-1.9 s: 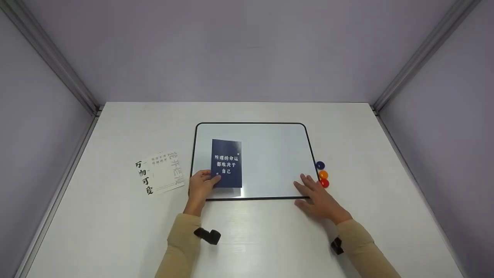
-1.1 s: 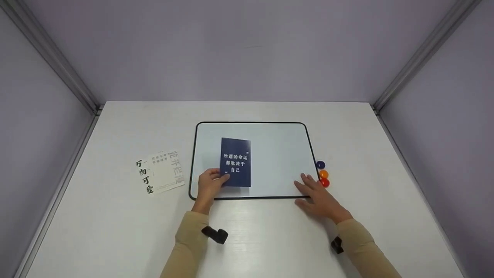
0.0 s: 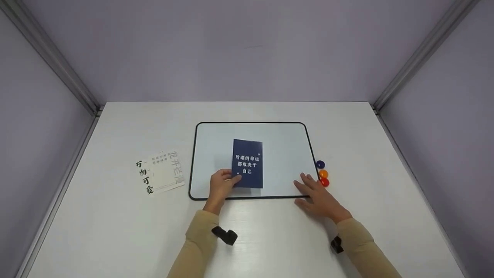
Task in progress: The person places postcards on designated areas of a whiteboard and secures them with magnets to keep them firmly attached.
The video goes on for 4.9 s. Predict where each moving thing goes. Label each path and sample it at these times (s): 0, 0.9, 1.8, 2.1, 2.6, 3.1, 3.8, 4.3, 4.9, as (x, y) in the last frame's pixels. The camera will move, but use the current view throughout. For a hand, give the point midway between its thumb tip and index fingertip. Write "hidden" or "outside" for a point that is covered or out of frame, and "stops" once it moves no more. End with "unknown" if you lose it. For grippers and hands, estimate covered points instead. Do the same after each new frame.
navy blue postcard with white text: (248, 164) (257, 169) (264, 171) (267, 171) (270, 171) (270, 171) (271, 172) stops
left hand: (239, 174) (248, 178) (256, 180) (258, 180) (262, 180) (262, 178) (263, 181) stops

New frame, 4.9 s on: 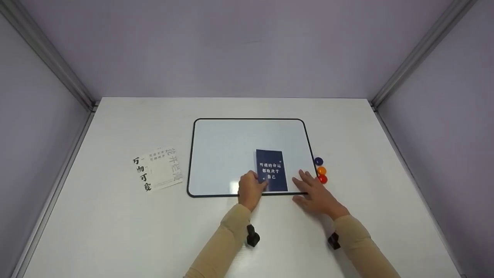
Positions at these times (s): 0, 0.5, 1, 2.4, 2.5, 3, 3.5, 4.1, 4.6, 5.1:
navy blue postcard with white text: (272, 171) (273, 172) (273, 171) (273, 172) (273, 172) (273, 172) (274, 172) (278, 171) (283, 170) (284, 170)
left hand: (264, 179) (265, 179) (263, 178) (264, 182) (264, 183) (266, 188) (268, 190) (274, 190) (279, 190) (279, 189)
right hand: (293, 186) (293, 186) (294, 184) (306, 170) (307, 170) (311, 170) (314, 168) (316, 164) (319, 163) (320, 160)

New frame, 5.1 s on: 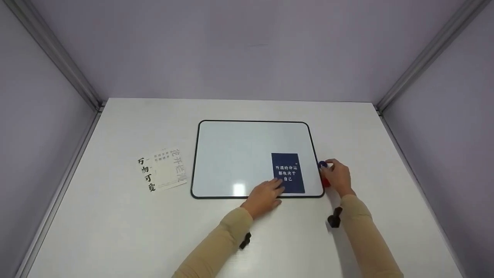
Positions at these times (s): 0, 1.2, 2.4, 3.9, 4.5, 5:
round blue magnet: (323, 164) (323, 164) (321, 161) (310, 156) (303, 155) (298, 154)
right hand: (324, 164) (323, 164) (322, 161) (310, 156) (304, 155) (298, 154)

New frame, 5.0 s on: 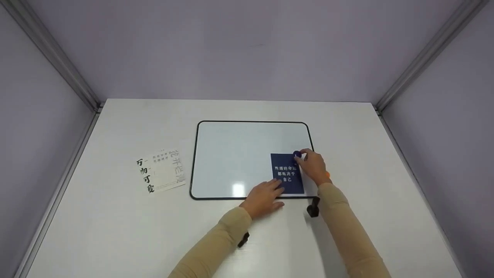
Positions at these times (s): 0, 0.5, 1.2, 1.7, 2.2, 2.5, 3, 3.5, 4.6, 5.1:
round blue magnet: (297, 154) (293, 155) (289, 154) (287, 152) stops
right hand: (298, 154) (293, 154) (289, 152) (288, 150) (285, 150) (285, 151) (285, 152) (285, 151) (286, 151) (288, 154)

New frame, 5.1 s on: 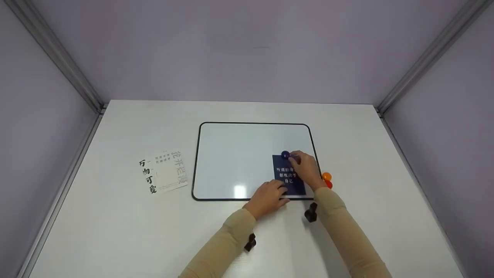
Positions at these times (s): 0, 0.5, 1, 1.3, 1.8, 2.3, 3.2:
left hand: (288, 193) (284, 191) (281, 189) (279, 188) (271, 188) (264, 186) (245, 180)
right hand: (290, 156) (293, 162) (294, 167) (295, 170) (297, 179) (298, 185) (297, 190)

